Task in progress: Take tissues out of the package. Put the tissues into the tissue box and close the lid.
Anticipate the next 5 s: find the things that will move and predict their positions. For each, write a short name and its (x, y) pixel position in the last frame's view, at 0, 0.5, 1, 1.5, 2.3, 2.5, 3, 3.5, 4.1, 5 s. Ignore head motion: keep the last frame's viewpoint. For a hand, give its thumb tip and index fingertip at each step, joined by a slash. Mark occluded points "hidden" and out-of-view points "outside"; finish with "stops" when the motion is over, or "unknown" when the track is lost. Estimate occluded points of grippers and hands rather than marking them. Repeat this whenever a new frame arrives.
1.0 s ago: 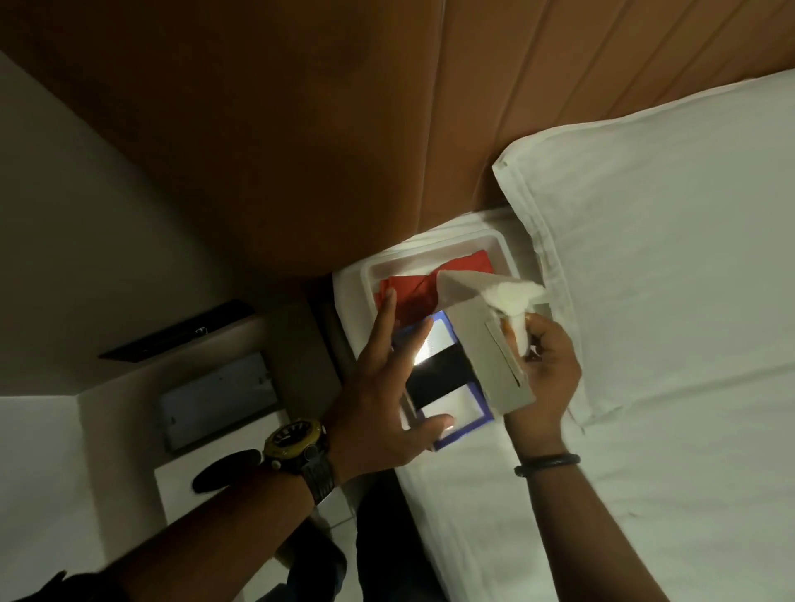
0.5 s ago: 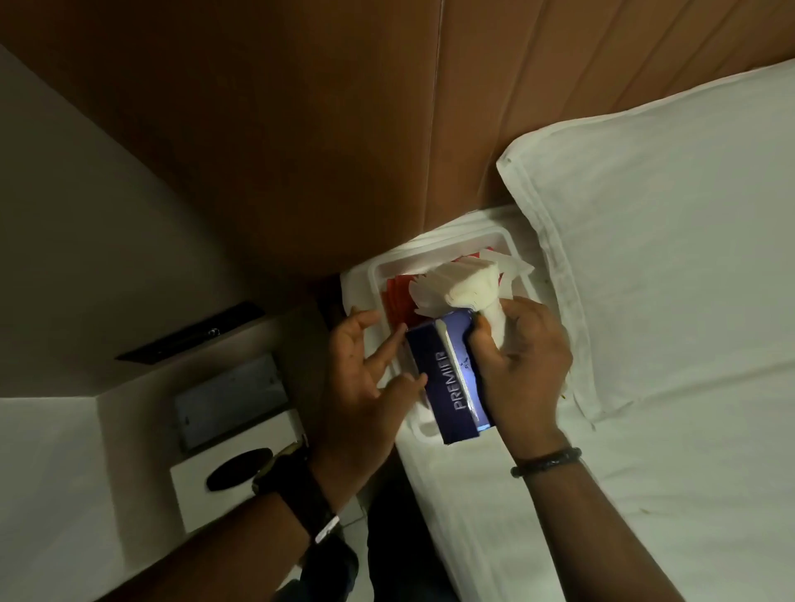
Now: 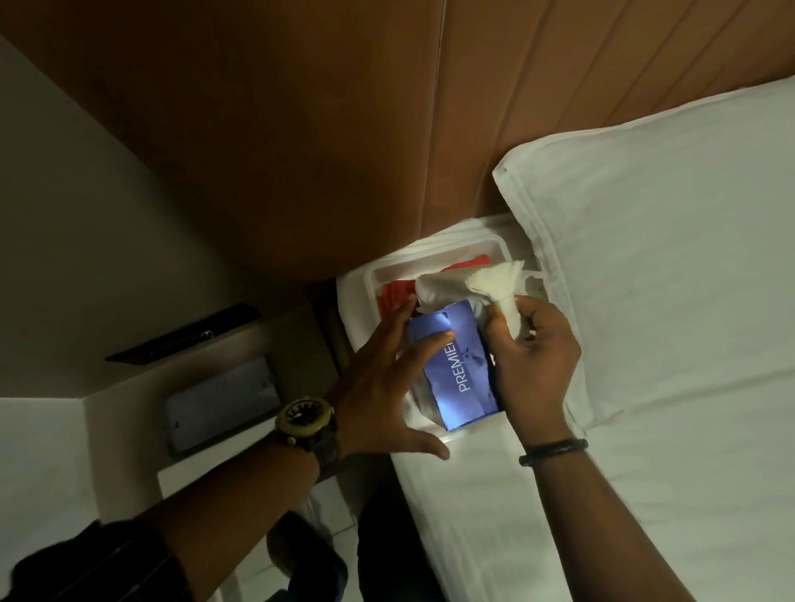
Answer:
stack of white tissues: (478, 289) (588, 200) (608, 176) (513, 212) (123, 411) (157, 417) (196, 395) (196, 396) (203, 401) (194, 405)
blue and orange Premier tissue carton: (452, 366) (518, 350) (472, 366) (461, 369) (311, 403) hidden hidden hidden hidden hidden
white tissue box lid with oval slot: (217, 465) (217, 465) (217, 465) (217, 465) (217, 465) (217, 465) (217, 465) (217, 465) (217, 465) (170, 463)
left hand: (454, 442)/(450, 323) (532, 407)/(526, 306) (538, 386)/(534, 325) (525, 391)/(485, 316) (47, 399)/(126, 389) (126, 416)/(148, 410) (179, 408)/(182, 406) (194, 411)/(163, 383) (220, 435)/(191, 380) (179, 482)/(179, 478)
right hand: (496, 308)/(503, 304) (625, 191)/(624, 195) (661, 161)/(660, 162) (552, 197)/(554, 195) (206, 379)/(188, 382) (230, 395)/(224, 393) (247, 381)/(246, 378) (234, 384)/(252, 358) (219, 425)/(235, 368) (241, 440)/(277, 427)

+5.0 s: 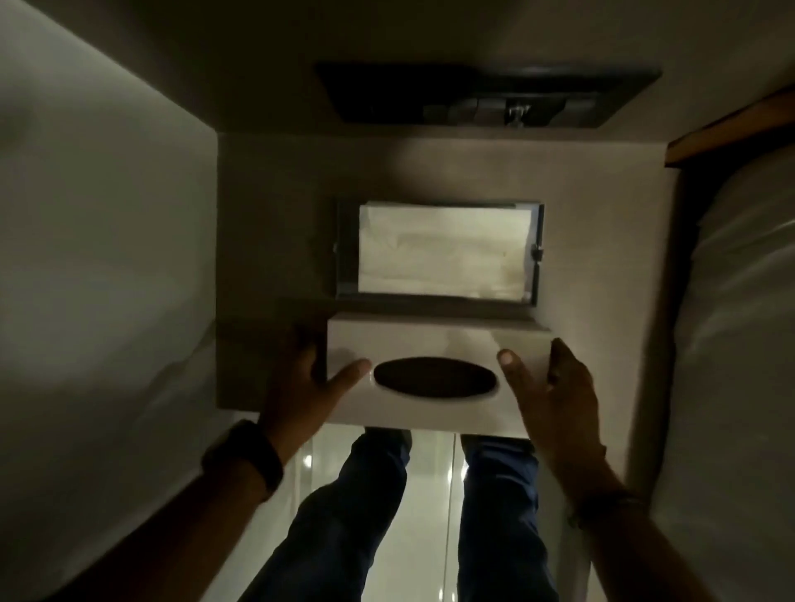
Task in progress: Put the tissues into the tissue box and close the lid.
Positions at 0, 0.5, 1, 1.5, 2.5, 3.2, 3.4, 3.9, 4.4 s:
stack of white tissues: (445, 252) (445, 252) (445, 252) (445, 252) (445, 252) (445, 252) (445, 252) (445, 252) (403, 257)
white tissue box lid with oval slot: (436, 377) (443, 369) (446, 247) (441, 253) stops
left hand: (368, 363)/(345, 338) (376, 362)/(341, 341) (385, 233)/(351, 221) (381, 243)/(350, 236) (414, 288)/(370, 198) stops
right hand: (500, 355)/(522, 342) (496, 360)/(546, 338) (498, 230)/(535, 238) (497, 237)/(542, 238) (493, 259)/(536, 200) (428, 260)/(428, 239) (407, 257)/(415, 245) (404, 257)/(419, 256) (425, 249)/(427, 251)

